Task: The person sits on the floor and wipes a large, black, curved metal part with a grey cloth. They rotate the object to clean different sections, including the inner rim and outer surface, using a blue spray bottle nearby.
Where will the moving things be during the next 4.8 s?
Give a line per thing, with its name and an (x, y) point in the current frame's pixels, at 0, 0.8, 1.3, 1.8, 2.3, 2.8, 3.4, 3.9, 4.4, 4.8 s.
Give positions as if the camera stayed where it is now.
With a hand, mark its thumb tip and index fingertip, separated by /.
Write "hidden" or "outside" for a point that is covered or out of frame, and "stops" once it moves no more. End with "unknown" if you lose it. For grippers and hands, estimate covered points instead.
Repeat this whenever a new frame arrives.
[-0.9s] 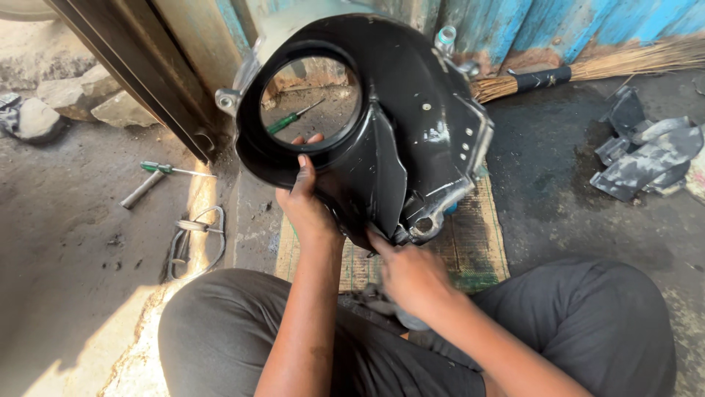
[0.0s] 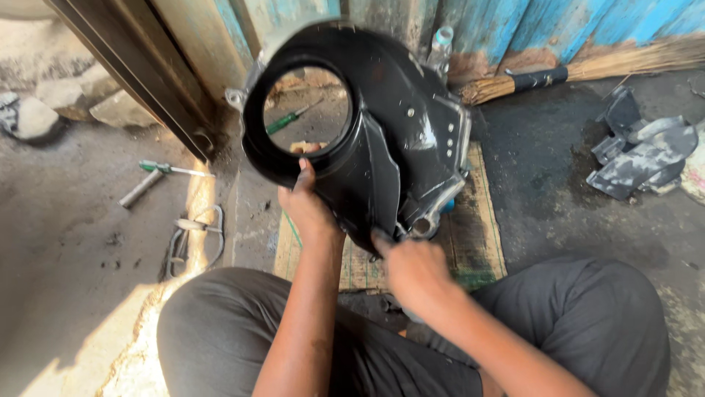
black curved metal cover with round opening: (361, 135) (361, 132) (358, 134) (344, 131) (337, 141) (355, 140) (367, 138) (370, 147) (378, 151) (382, 153)
grey cloth: (413, 318) (400, 318) (408, 317) (419, 311) (460, 298) (457, 272) (457, 286) (460, 280) (455, 244) (444, 283)
left hand: (306, 162)/(303, 149) (307, 162)/(300, 146) (304, 163)/(299, 147) (292, 164)/(300, 147) (290, 166)/(302, 154) (304, 162)/(314, 146) (317, 162)/(319, 139) (323, 172)/(318, 144) (328, 180)/(317, 143) (323, 188)/(313, 147)
right hand: (397, 259)/(376, 223) (369, 269)/(369, 216) (372, 264)/(372, 214) (388, 264)/(380, 219) (447, 232)/(421, 182) (435, 189)/(434, 128) (432, 163)/(407, 116) (437, 150)/(410, 93) (438, 145)/(423, 74) (448, 210)/(425, 146)

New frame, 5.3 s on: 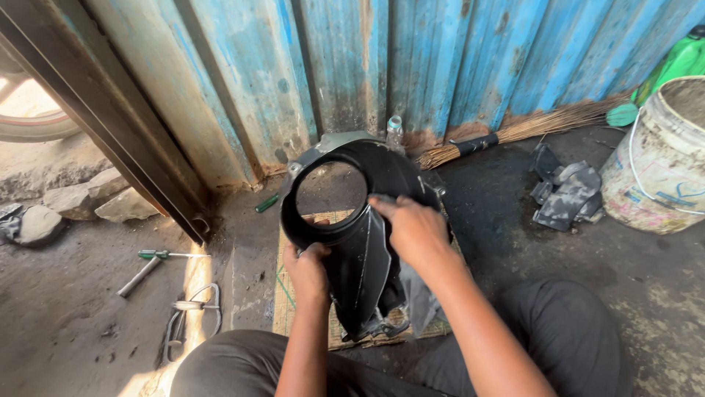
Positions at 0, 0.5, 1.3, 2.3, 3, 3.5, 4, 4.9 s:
black curved metal cover with round opening: (361, 232) (361, 231) (365, 223) (354, 260) (334, 260) (339, 258) (345, 259) (347, 263)
grey cloth: (418, 296) (418, 295) (406, 265) (393, 314) (360, 312) (364, 327) (373, 326) (389, 284)
left hand: (321, 247)/(314, 223) (324, 245)/(320, 218) (328, 246)/(319, 212) (313, 250)/(309, 247) (298, 247)/(295, 253) (304, 240)/(297, 230) (306, 243)/(299, 232) (311, 238)/(304, 222)
right hand: (406, 219)/(371, 195) (399, 223)/(376, 202) (391, 185)/(379, 177) (406, 255)/(400, 253) (370, 269)/(361, 249) (365, 279)/(363, 270) (360, 308)/(347, 304) (398, 234)/(392, 233)

